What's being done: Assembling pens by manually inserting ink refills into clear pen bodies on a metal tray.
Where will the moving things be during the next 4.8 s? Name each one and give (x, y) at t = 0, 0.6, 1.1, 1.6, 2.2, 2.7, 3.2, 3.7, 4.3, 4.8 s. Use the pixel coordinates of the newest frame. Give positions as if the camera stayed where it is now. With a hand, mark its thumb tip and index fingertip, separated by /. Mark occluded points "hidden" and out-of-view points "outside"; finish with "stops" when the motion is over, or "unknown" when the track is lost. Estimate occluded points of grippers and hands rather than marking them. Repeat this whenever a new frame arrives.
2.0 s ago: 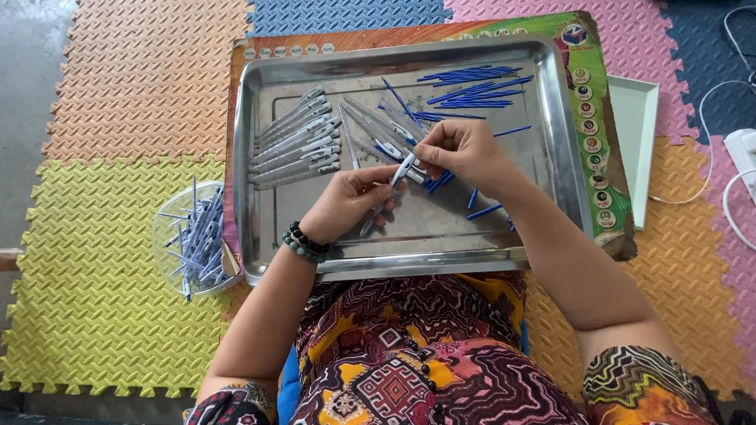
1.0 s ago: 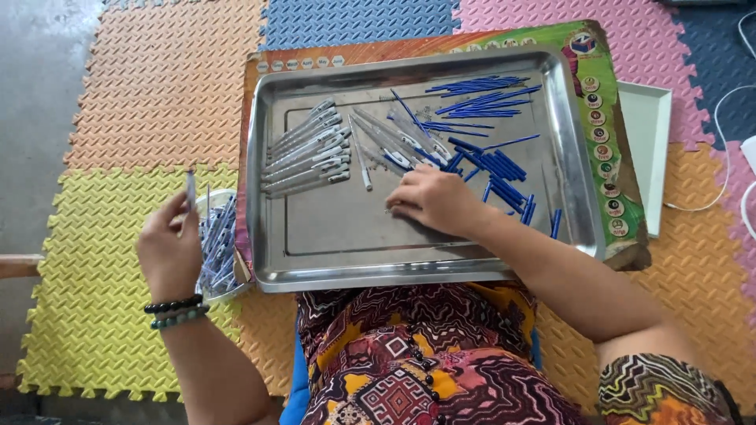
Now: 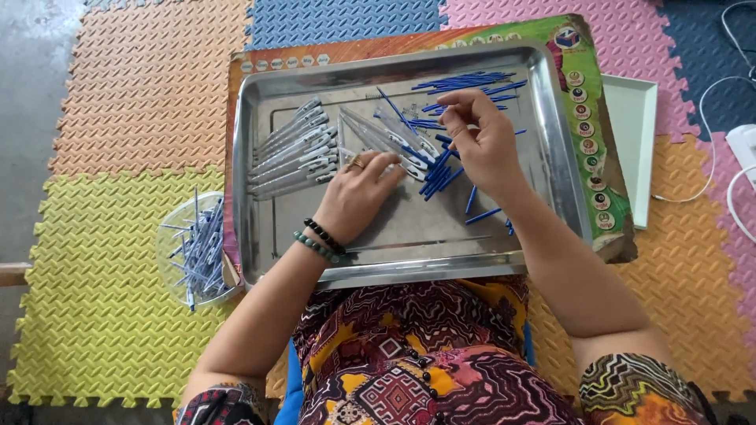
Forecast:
clear pen body with white clip: hidden (398, 196) (395, 199) (391, 200) (396, 206) (402, 211) (401, 205) stops
thin blue ink refill: (519, 132) (519, 132) (519, 132) (491, 145) (429, 144) (422, 157) hidden hidden hidden hidden
short blue plastic tube: hidden hidden hidden hidden hidden hidden hidden (450, 130) (445, 105) (412, 131)
left hand: (395, 173)/(405, 169) (404, 179)/(404, 160) (402, 184)/(401, 159) (390, 176)/(386, 144) (401, 182)/(401, 153) (408, 191)/(411, 162) (404, 186)/(405, 151) (399, 179)/(397, 139) (399, 182)/(398, 144) (401, 189)/(408, 162)
right hand: (447, 117)/(440, 100) (416, 151)/(423, 141) (432, 152)/(425, 145) (499, 138)/(501, 136) (442, 134)/(446, 130) (433, 137)/(431, 131) (459, 120)/(458, 117) (456, 133)/(456, 127) (448, 120)/(439, 90) (410, 130)/(418, 106)

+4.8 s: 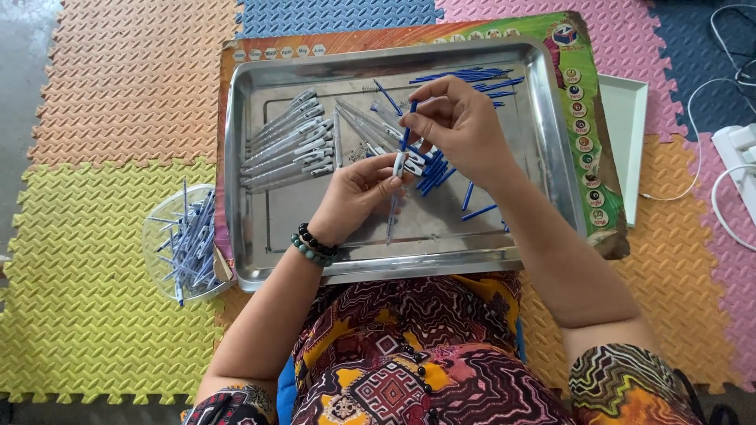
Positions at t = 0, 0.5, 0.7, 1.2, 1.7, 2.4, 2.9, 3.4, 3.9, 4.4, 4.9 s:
clear pen body with white clip: (395, 197) (391, 199) (392, 199) (391, 201) (389, 193) (391, 169) (392, 169) (346, 146) hidden hidden hidden
short blue plastic tube: (409, 125) (410, 131) (410, 132) (411, 140) (408, 144) hidden hidden hidden hidden hidden hidden
left hand: (397, 185)/(404, 157) (394, 177)/(399, 157) (395, 177)/(400, 157) (396, 178)/(401, 162) (388, 170)/(397, 159) (387, 181)/(393, 164) (390, 182)/(393, 165) (334, 168)/(335, 148) (147, 259)/(139, 250) (316, 172)/(316, 162) (317, 155)/(306, 140)
right hand: (407, 125)/(415, 100) (417, 120)/(417, 101) (415, 124)/(415, 107) (418, 125)/(413, 122) (416, 129)/(412, 126) (421, 129)/(418, 127) (423, 129)/(422, 132) (446, 97)/(445, 97) (427, 125)/(430, 125) (435, 130)/(435, 128) (430, 119)/(426, 113)

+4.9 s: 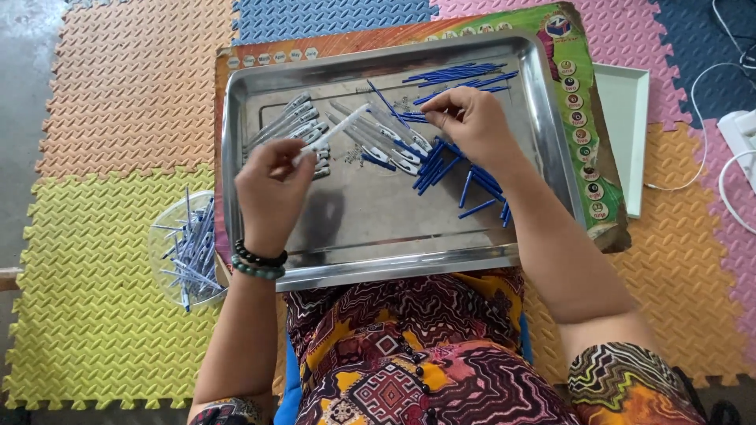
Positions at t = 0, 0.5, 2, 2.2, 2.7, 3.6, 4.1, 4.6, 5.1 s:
clear pen body with white clip: (332, 135) (366, 193) (358, 189) (357, 183) (361, 187) (364, 195) (364, 196) (365, 196) (363, 189)
thin blue ink refill: (385, 103) (385, 103) (390, 117) (399, 113) (409, 122) (415, 126) (413, 130) (406, 140) hidden
left hand: (315, 159)/(304, 144) (373, 153)/(375, 140) (369, 158)/(370, 138) (361, 154)/(369, 136) (368, 161)/(381, 144) (375, 167)/(389, 149) (376, 168)/(391, 150) (377, 167)/(392, 150) (369, 158)/(381, 140)
right hand: (428, 119)/(423, 113) (406, 128)/(403, 127) (409, 122)/(410, 120) (427, 100)/(421, 101) (437, 96)/(432, 97) (443, 97)/(437, 100) (438, 103)/(431, 104) (424, 115)/(417, 112) (418, 155)/(420, 145)

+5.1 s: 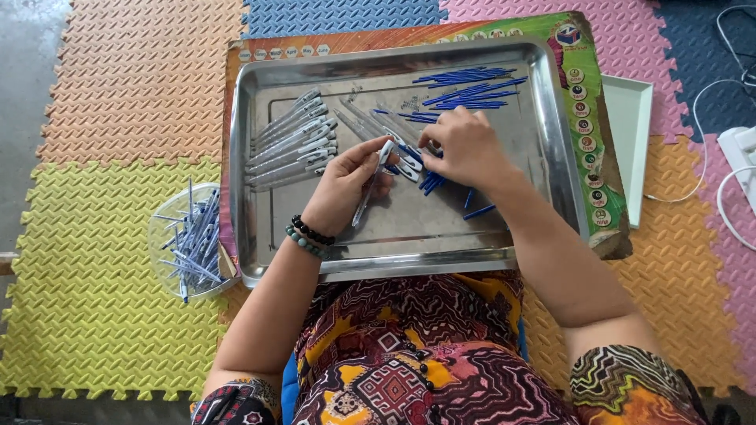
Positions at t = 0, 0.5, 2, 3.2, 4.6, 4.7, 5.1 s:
clear pen body with white clip: (372, 184) (366, 185) (394, 203) (391, 201) (283, 144) (201, 160) hidden
short blue plastic tube: hidden (407, 167) (418, 144) hidden hidden hidden hidden
left hand: (374, 155)/(387, 137) (369, 152)/(380, 136) (396, 181)/(406, 166) (392, 175)/(402, 162) (278, 154)/(278, 134) (211, 163)/(205, 146) (174, 232)/(165, 221)
right hand: (423, 154)/(425, 144) (415, 160)/(418, 157) (413, 141)/(415, 125) (408, 157)/(411, 154) (403, 146)/(403, 140) (402, 150)/(401, 144) (367, 169)/(367, 156)

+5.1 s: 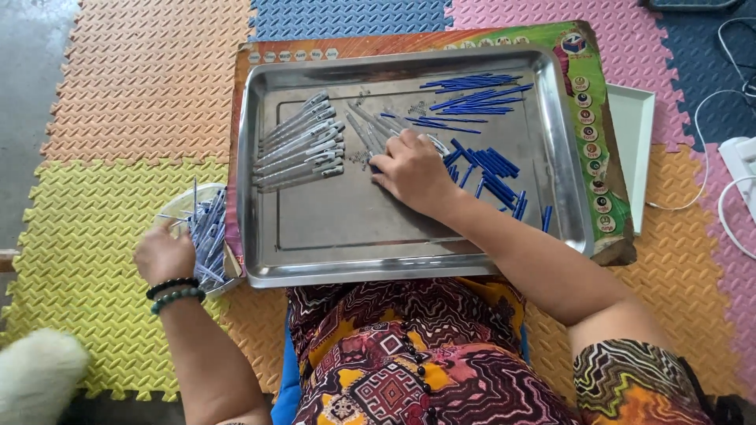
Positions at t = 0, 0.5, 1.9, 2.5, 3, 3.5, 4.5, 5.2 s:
clear pen body with white clip: (300, 181) (305, 179) (388, 188) (389, 189) (380, 183) (390, 190) (376, 174) (376, 181)
thin blue ink refill: hidden hidden hidden hidden (453, 122) (441, 96) hidden hidden
short blue plastic tube: (408, 183) (408, 183) (408, 183) (408, 183) (408, 183) (408, 183) (396, 173) (408, 141)
left hand: (182, 230)/(173, 220) (312, 192)/(316, 175) (391, 183)/(398, 165) (390, 183)/(396, 163) (386, 178)/(388, 154) (388, 182)/(399, 163) (369, 162)/(379, 141) (378, 173)/(384, 147)
right hand: (376, 173)/(376, 159) (378, 162)/(381, 162) (419, 152)/(410, 144) (413, 156)/(416, 151) (463, 119)/(466, 116) (433, 118)/(459, 67) (401, 179)/(406, 175) (419, 146)/(414, 142)

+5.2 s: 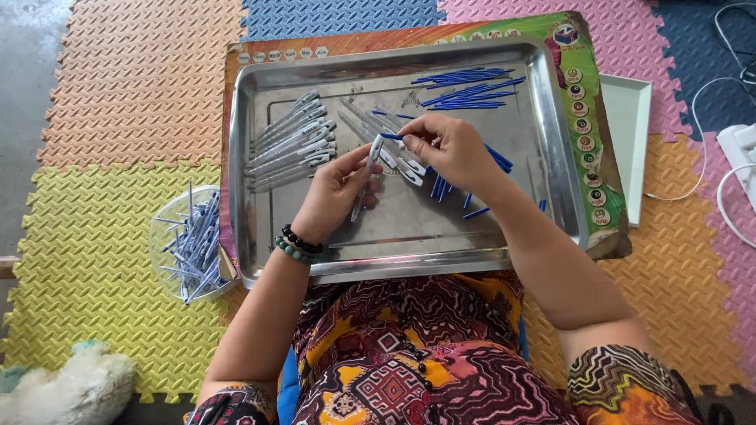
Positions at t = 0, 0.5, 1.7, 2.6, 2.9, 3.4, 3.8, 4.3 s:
clear pen body with white clip: (366, 178) (373, 183) (373, 182) (256, 143) (167, 210) hidden hidden hidden
clear pen body with white clip: hidden hidden hidden hidden hidden hidden (373, 159) (395, 163)
left hand: (369, 170)/(374, 143) (375, 182)/(385, 162) (375, 180)/(383, 164) (259, 159)/(257, 136) (163, 221)/(164, 212) (329, 151)/(337, 145) (380, 163)/(383, 162) (405, 155)/(404, 122)
right hand: (408, 141)/(403, 138) (413, 130)/(415, 122) (403, 146)/(405, 151) (389, 162)/(388, 162) (383, 165)/(380, 162) (420, 116)/(415, 109) (425, 122)/(423, 111) (424, 123)/(428, 109)

